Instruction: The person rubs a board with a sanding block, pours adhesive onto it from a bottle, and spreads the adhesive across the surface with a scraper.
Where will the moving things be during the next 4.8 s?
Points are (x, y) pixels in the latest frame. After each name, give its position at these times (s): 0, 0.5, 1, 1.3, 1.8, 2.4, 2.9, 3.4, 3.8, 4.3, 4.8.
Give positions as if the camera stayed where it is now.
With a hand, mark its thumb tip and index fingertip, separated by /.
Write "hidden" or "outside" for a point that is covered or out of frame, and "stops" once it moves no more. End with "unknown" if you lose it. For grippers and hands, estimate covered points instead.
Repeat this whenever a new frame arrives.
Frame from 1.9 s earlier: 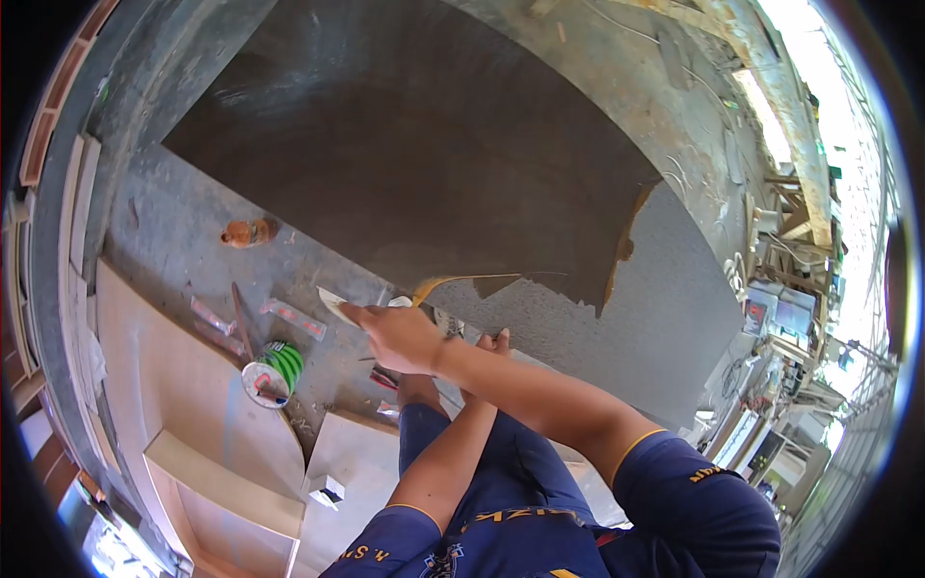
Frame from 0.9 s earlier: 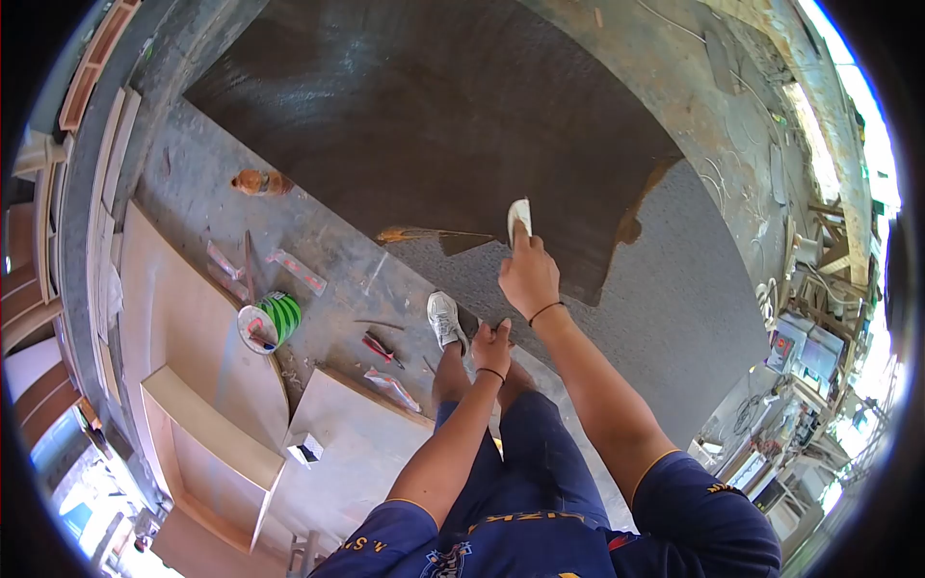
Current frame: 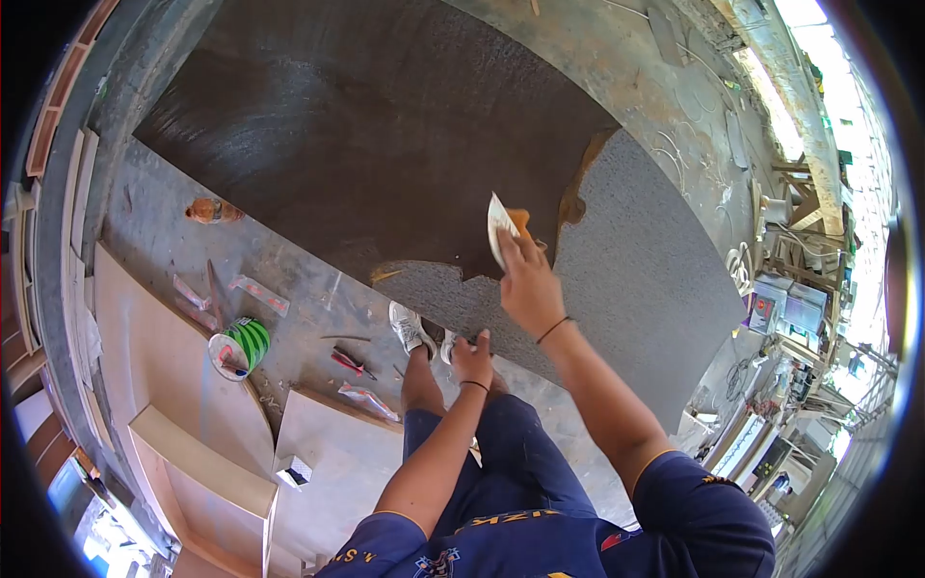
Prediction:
white plastic scraper: (500, 228) (505, 244) (352, 321) (513, 267) (584, 253) (422, 313) (586, 268) (652, 304) (664, 324) (607, 323) (571, 198)
large dark laminate board: (451, 173) (447, 171) (446, 165) (455, 174) (478, 190) (480, 202) (509, 210) (521, 220) (524, 217) (507, 216) (489, 203)
left hand: (481, 335)/(475, 340) (493, 339)/(490, 350) (502, 352)/(483, 342) (496, 342)/(487, 350) (520, 355)/(514, 362) (521, 359)/(511, 355) (539, 362)/(535, 366) (552, 363)/(537, 357) (550, 357)/(535, 360) (538, 358)/(520, 355) (544, 357)/(529, 358)
right hand: (495, 285)/(488, 240) (506, 287)/(509, 249) (372, 337)/(355, 309) (533, 305)/(526, 259) (581, 304)/(584, 269) (435, 340)/(422, 315) (588, 311)/(582, 281) (656, 328)/(662, 298) (677, 337)/(676, 322) (619, 320)/(621, 312) (587, 202)/(592, 189)

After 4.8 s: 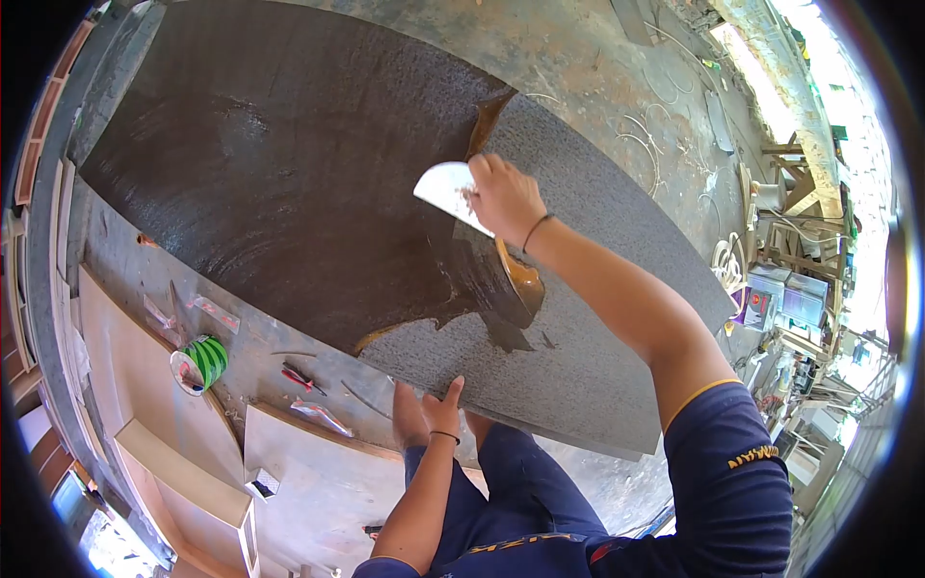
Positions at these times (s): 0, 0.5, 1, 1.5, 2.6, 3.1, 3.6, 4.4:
white plastic scraper: (451, 192) (510, 88) (598, 128) (523, 296) (595, 82) (566, 290) (542, 313) (672, 133)
large dark laminate board: (390, 210) (393, 198) (402, 207) (428, 217) (430, 222) (463, 237) (452, 230) (458, 239)
right hand: (473, 195)/(478, 178) (529, 87)/(540, 68) (606, 153)/(637, 125) (553, 311)/(557, 296) (607, 89)/(622, 78) (580, 294)/(595, 272) (563, 317)/(568, 307) (679, 154)/(698, 143)

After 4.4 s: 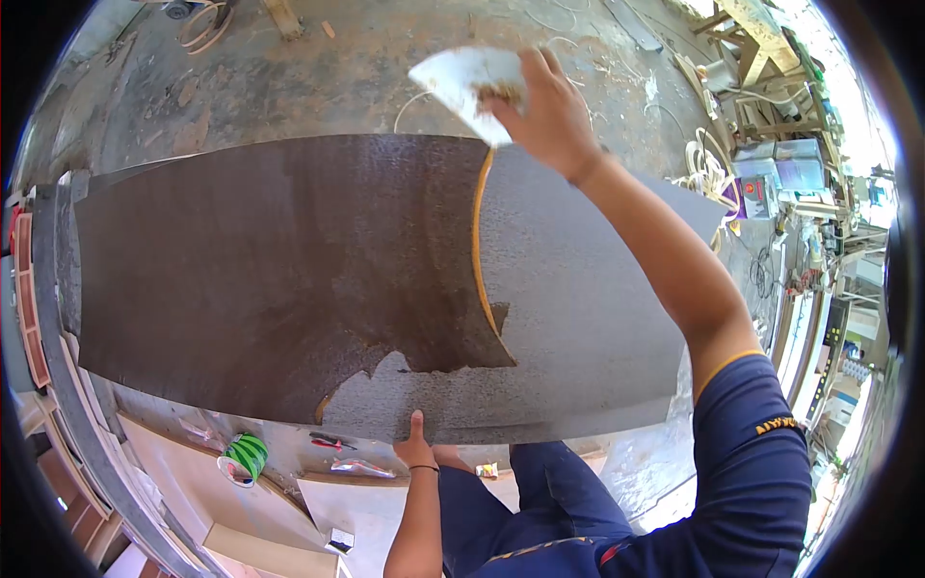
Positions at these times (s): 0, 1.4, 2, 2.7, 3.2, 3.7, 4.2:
white plastic scraper: (470, 90) (498, 115) (569, 306) (540, 258) (581, 105) (622, 304) (629, 331)
large dark laminate board: (376, 285) (402, 287) (450, 285) (425, 285) (428, 284) (481, 283) (485, 276)
left hand: (418, 413)/(406, 423) (417, 411)/(408, 420) (417, 412)/(407, 423) (415, 413)/(399, 421) (418, 410)/(401, 422) (413, 412)/(371, 435) (413, 409)/(374, 426)
right hand: (492, 108)/(515, 78) (521, 117)/(521, 100) (577, 308)/(591, 284) (565, 259)/(563, 247) (598, 121)/(605, 107) (622, 315)/(643, 294) (634, 340)/(658, 316)

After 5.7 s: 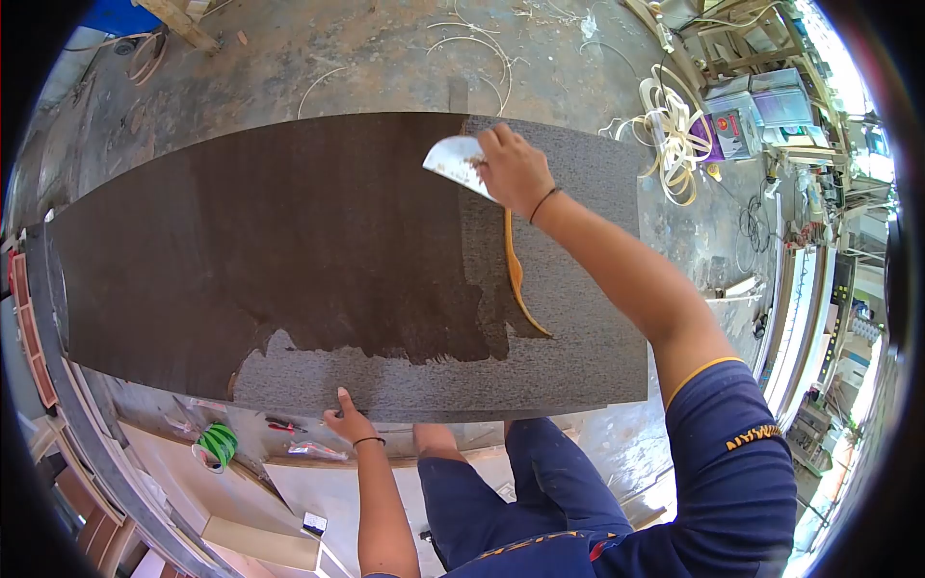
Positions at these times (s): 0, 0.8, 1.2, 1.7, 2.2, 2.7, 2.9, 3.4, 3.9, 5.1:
white plastic scraper: (460, 163) (535, 243) (539, 306) (523, 172) (589, 61) (596, 242) (570, 303) (586, 185) (618, 109) (618, 195)
large dark laminate board: (347, 263) (364, 260) (370, 262) (378, 261) (379, 260) (396, 255) (393, 248) (396, 257) (403, 262) (411, 252)
right hand: (484, 164)/(486, 146) (556, 252)/(572, 219) (571, 309)/(569, 300) (546, 179)/(548, 164) (601, 77)/(619, 66) (603, 256)/(618, 242) (597, 309)/(599, 297) (601, 195)/(607, 182) (630, 120)/(638, 108) (631, 207)/(641, 194)

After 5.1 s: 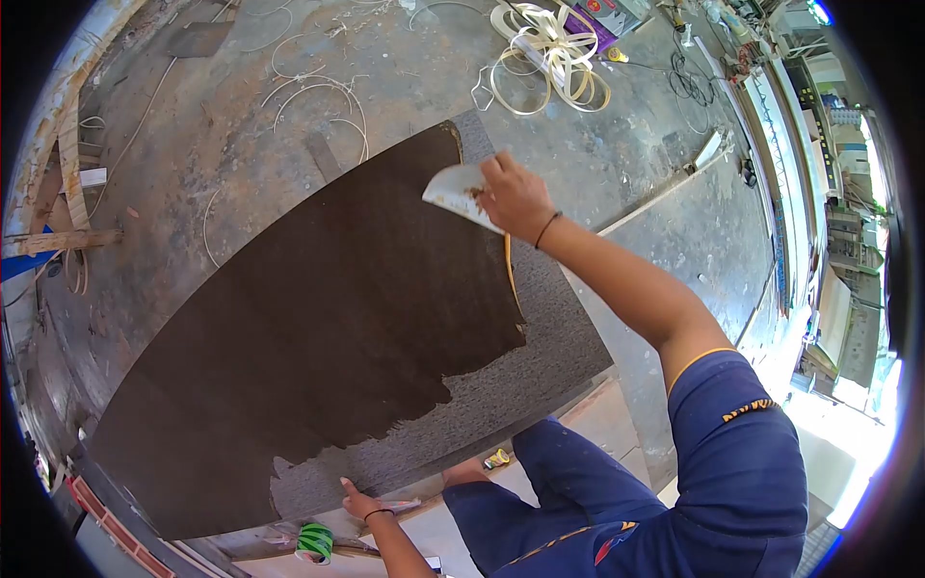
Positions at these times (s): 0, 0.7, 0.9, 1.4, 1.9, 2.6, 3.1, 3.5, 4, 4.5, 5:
white plastic scraper: (461, 194) (529, 70) (572, 117) (526, 297) (514, 223) (527, 329) (508, 346) (566, 248) (531, 332) (581, 353) (524, 374)
large dark laminate board: (344, 332) (340, 327) (339, 328) (323, 334) (336, 329) (331, 334) (339, 336) (342, 336) (336, 352) (346, 366) (344, 383)
left hand: (340, 477)/(352, 487) (338, 479)/(352, 490) (339, 477)/(353, 488) (337, 477)/(353, 483) (338, 476)/(354, 486) (361, 473)/(372, 482) (384, 463)/(392, 471) (385, 462)/(390, 467) (387, 471)/(394, 475) (441, 444)/(442, 445) (455, 435)/(451, 434)
right hand: (485, 195)/(487, 174) (541, 78)/(556, 57) (578, 131)/(602, 105) (538, 309)/(558, 286) (530, 227)/(545, 207) (539, 332)/(560, 304) (526, 350)/(538, 328) (578, 254)/(595, 240) (548, 338)/(561, 314) (611, 373)/(606, 344) (565, 362)/(554, 362)

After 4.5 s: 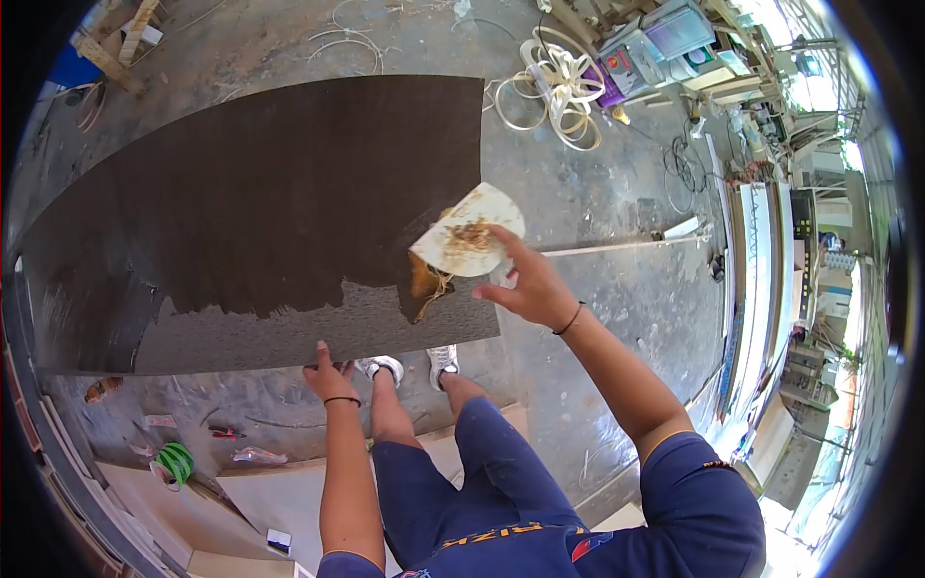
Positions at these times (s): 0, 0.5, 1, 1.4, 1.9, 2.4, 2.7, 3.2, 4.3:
white plastic scraper: (468, 234) (411, 254) (404, 236) (449, 285) (479, 307) (459, 385) (407, 298) (408, 292) (339, 253)
large dark laminate board: (267, 224) (258, 240) (262, 239) (265, 242) (271, 239) (269, 239) (260, 243) (251, 249) (220, 259)
left hand: (315, 344)/(317, 352) (332, 343)/(330, 348) (336, 340)/(340, 350) (334, 342)/(343, 343) (334, 342)/(345, 344) (332, 343)/(343, 345) (334, 342)/(343, 351) (338, 342)/(346, 353) (274, 356)/(279, 369)
right hand: (496, 268)/(496, 235) (454, 258)/(443, 250) (428, 250)/(399, 240) (477, 288)/(447, 292) (508, 314)/(477, 310) (491, 385)/(460, 373) (425, 314)/(401, 300) (435, 310)/(404, 294) (373, 276)/(344, 254)

